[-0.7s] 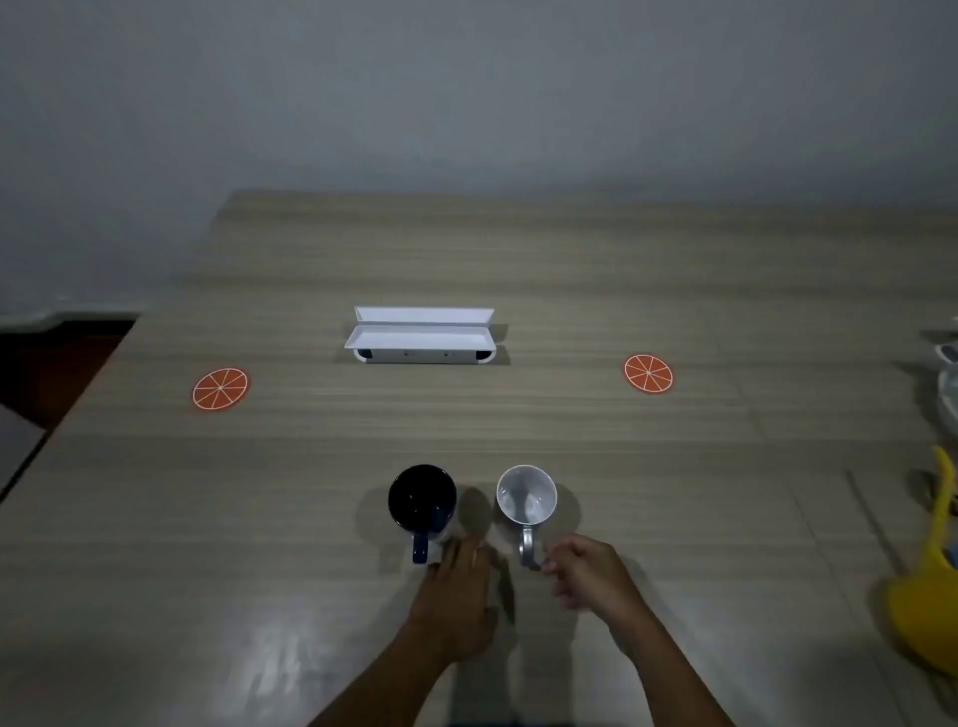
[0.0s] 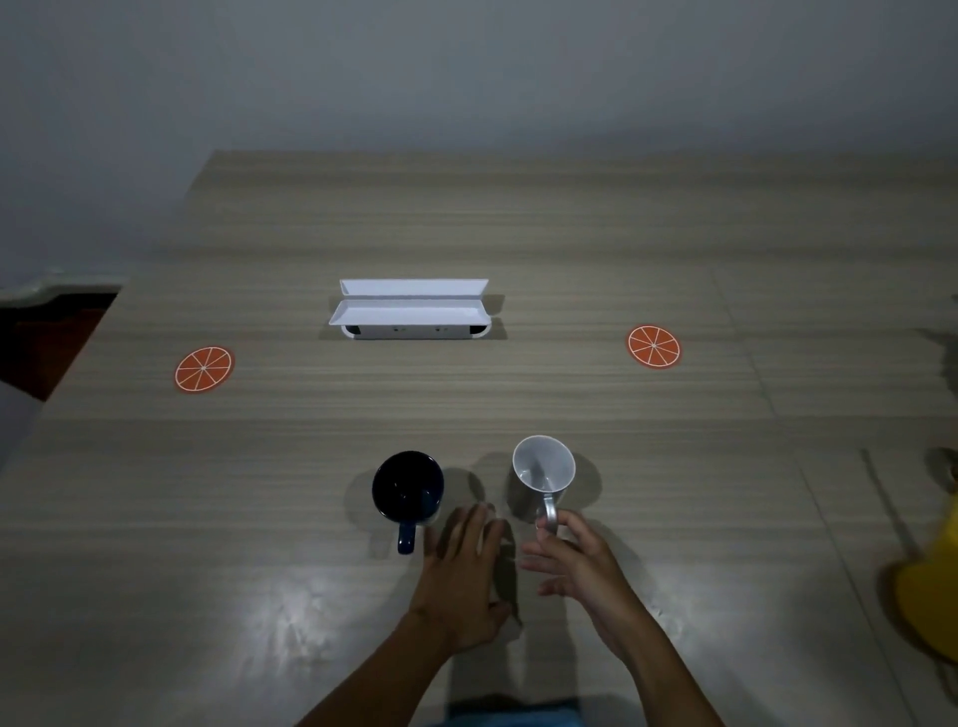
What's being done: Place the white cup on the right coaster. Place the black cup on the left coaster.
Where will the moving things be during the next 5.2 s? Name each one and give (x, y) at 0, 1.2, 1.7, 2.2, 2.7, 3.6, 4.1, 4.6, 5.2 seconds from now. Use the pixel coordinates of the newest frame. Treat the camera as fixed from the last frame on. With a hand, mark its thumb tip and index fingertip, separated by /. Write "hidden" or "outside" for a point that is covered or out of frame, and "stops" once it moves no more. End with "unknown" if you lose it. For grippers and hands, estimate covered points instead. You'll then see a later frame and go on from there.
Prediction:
white cup: (542, 472) (666, 332) (671, 321) (672, 327) stops
black cup: (409, 490) (409, 490) (409, 490) (409, 490) (409, 490) (409, 490) (411, 489) (399, 497) (241, 474)
left hand: (512, 605)/(498, 515) (587, 564)/(549, 455) (588, 558)/(550, 453) (590, 559)/(549, 454) (593, 563)/(550, 455) (421, 572)/(409, 558) (404, 552)/(418, 545) (383, 536)/(397, 558) (205, 517)/(242, 527)
right hand: (539, 535)/(535, 531) (648, 365)/(656, 358) (659, 343)/(660, 343) (659, 347)/(660, 347) (654, 412)/(664, 394) (537, 579)/(567, 528) (508, 600)/(534, 550) (468, 607)/(483, 544) (317, 568)/(339, 504)

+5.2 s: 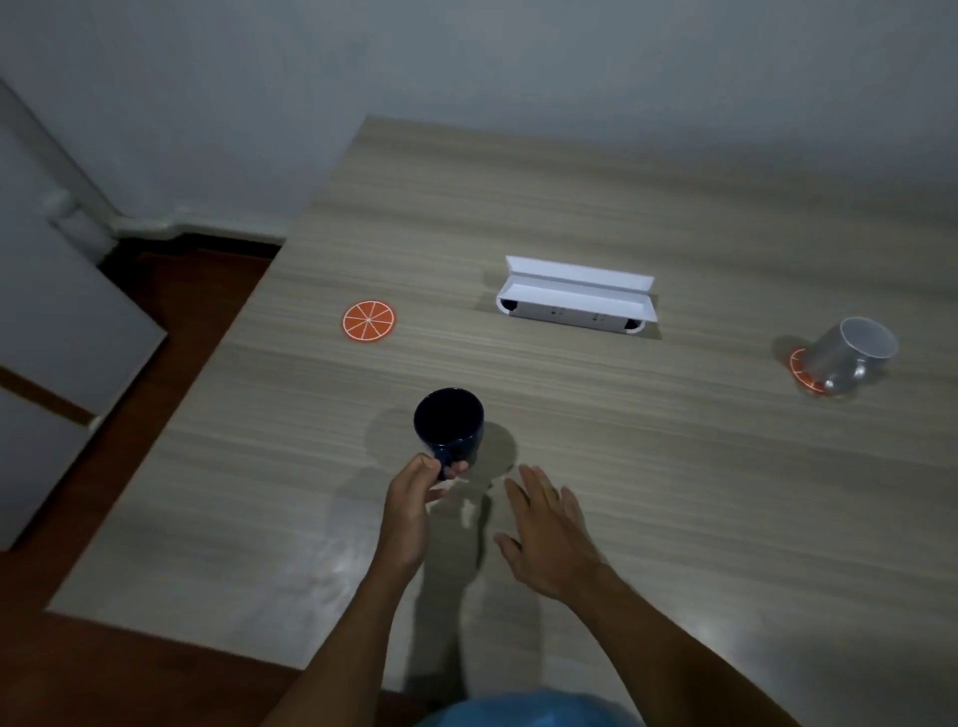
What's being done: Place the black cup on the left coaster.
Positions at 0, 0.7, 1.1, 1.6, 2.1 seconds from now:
black cup: (451, 426) (360, 340) (361, 309) (353, 280) (357, 288)
left hand: (439, 459)/(455, 475) (343, 363)/(359, 378) (349, 337)/(357, 346) (346, 307)/(357, 312) (350, 312)/(359, 316)
right hand: (497, 528)/(512, 472) (404, 494)/(435, 437) (407, 494)/(437, 440) stops

